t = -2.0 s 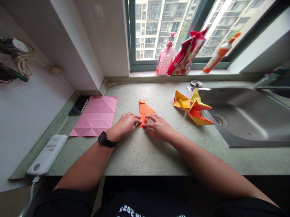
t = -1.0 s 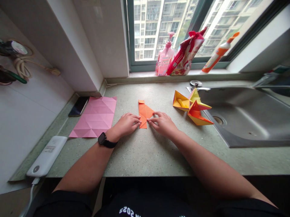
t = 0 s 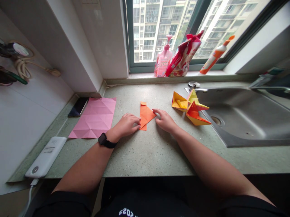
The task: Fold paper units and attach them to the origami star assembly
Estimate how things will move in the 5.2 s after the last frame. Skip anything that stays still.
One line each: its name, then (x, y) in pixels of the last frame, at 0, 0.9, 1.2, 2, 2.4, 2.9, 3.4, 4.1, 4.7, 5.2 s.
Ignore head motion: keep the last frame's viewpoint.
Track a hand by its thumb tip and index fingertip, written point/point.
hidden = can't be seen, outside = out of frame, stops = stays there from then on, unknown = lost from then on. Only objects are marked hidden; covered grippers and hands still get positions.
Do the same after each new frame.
orange folded paper: (146, 116) (147, 114) (147, 112) (145, 113) (146, 114) (145, 117) (138, 116) stops
left hand: (139, 126)/(141, 128) (142, 127)/(145, 116) (137, 115)/(141, 113) (130, 114)/(131, 107) (135, 117)/(137, 118) (138, 123)/(143, 122) (141, 125)/(142, 126) (142, 125)/(146, 127) (143, 125)/(147, 127) (141, 125)/(149, 125)
right hand: (157, 120)/(150, 111) (158, 111)/(155, 110) (154, 114)/(154, 105) (159, 112)/(159, 103) (149, 123)/(145, 120) (149, 122)/(144, 121) (147, 127)/(146, 124) (151, 123)/(149, 126) (150, 120)/(149, 123) (149, 121)/(148, 122)

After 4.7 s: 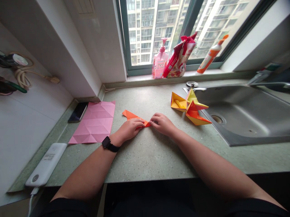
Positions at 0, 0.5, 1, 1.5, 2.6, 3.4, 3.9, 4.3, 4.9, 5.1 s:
orange folded paper: (136, 119) (136, 118) (136, 118) (136, 119) (137, 118) (143, 118) stops
left hand: (143, 127)/(147, 129) (141, 127)/(148, 127) (143, 128)/(148, 129) (142, 129)/(145, 132) (146, 132)/(151, 127) (143, 130)/(141, 125) (139, 129)/(140, 128) stops
right hand: (149, 122)/(149, 125) (148, 123)/(148, 124) (149, 123)/(147, 121) (144, 126)/(145, 116) (151, 126)/(148, 126) (148, 127)/(144, 125) (153, 122)/(147, 122) (150, 123)/(145, 125) (147, 128)/(143, 128) (147, 129)/(143, 128)

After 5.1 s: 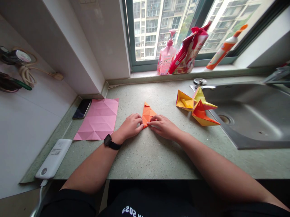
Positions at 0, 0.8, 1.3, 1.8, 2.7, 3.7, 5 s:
left hand: (144, 125)/(142, 128) (143, 124)/(142, 126) (141, 129)/(142, 128) (142, 130)/(142, 129) (142, 128)/(142, 128) (142, 129)/(142, 128) (144, 123)/(147, 113)
right hand: (151, 127)/(146, 127) (150, 130)/(145, 128) (150, 129)/(145, 128) (145, 134)/(140, 131) (150, 126)/(148, 125) (155, 118)/(151, 117) (154, 124)/(149, 118)

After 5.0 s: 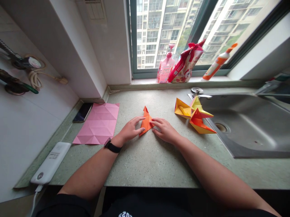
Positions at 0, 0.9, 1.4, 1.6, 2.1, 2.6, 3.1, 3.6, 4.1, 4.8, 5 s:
orange folded paper: (146, 121) (147, 124) (151, 122) (150, 120) (148, 125) (151, 123) (150, 127) (148, 128) (149, 128) (150, 132) (151, 132)
left hand: (144, 129)/(146, 119) (144, 127)/(149, 125) (146, 130)/(152, 123) (145, 129)/(150, 120) (145, 128)/(144, 110) (145, 134)/(155, 120) (142, 126)/(144, 122) (138, 123)/(143, 121) (134, 125)/(143, 124) (143, 130)/(148, 125) (145, 132)/(147, 126)
right hand: (153, 130)/(148, 124) (152, 130)/(148, 125) (156, 120)/(156, 111) (157, 119)/(155, 112) (149, 132)/(148, 116) (148, 129)/(150, 115) (156, 129)/(149, 121) (157, 127)/(149, 121) (158, 128)/(150, 124) (157, 127)/(150, 122) (163, 122)/(155, 116)

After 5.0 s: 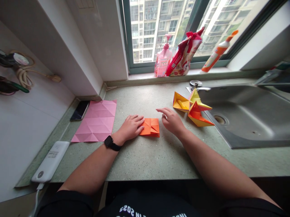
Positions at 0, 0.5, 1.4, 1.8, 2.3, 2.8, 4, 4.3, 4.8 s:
orange folded paper: (150, 127) (149, 128) (146, 123) stops
left hand: (143, 128)/(146, 122) (144, 127)/(147, 120) (138, 123)/(146, 120) (147, 131)/(148, 119) (148, 129)/(147, 115) (149, 131)/(148, 114) (139, 123)/(139, 114) (136, 121)/(137, 112) (145, 130)/(147, 128)
right hand: (162, 117)/(153, 111) (153, 128)/(150, 125) (151, 128)/(149, 125) (149, 127)/(147, 120) (146, 127)/(144, 115) (145, 127)/(144, 115) (148, 125)/(152, 114) (148, 125)/(153, 114) (150, 125)/(151, 116)

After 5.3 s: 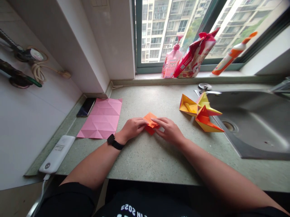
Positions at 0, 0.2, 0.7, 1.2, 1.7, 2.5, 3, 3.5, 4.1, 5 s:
orange folded paper: (151, 123) (150, 124) (150, 124) (151, 126) (151, 129) (151, 128) (151, 128) (152, 128) (151, 128) (150, 128)
right hand: (155, 128)/(149, 121) (154, 127)/(149, 125) (156, 127)/(150, 126) (158, 129)/(153, 128) (157, 125)/(153, 124) (157, 128)/(151, 129) (155, 133)/(151, 131) (163, 131)/(162, 132) (154, 130)/(150, 130) (154, 130)/(150, 130)

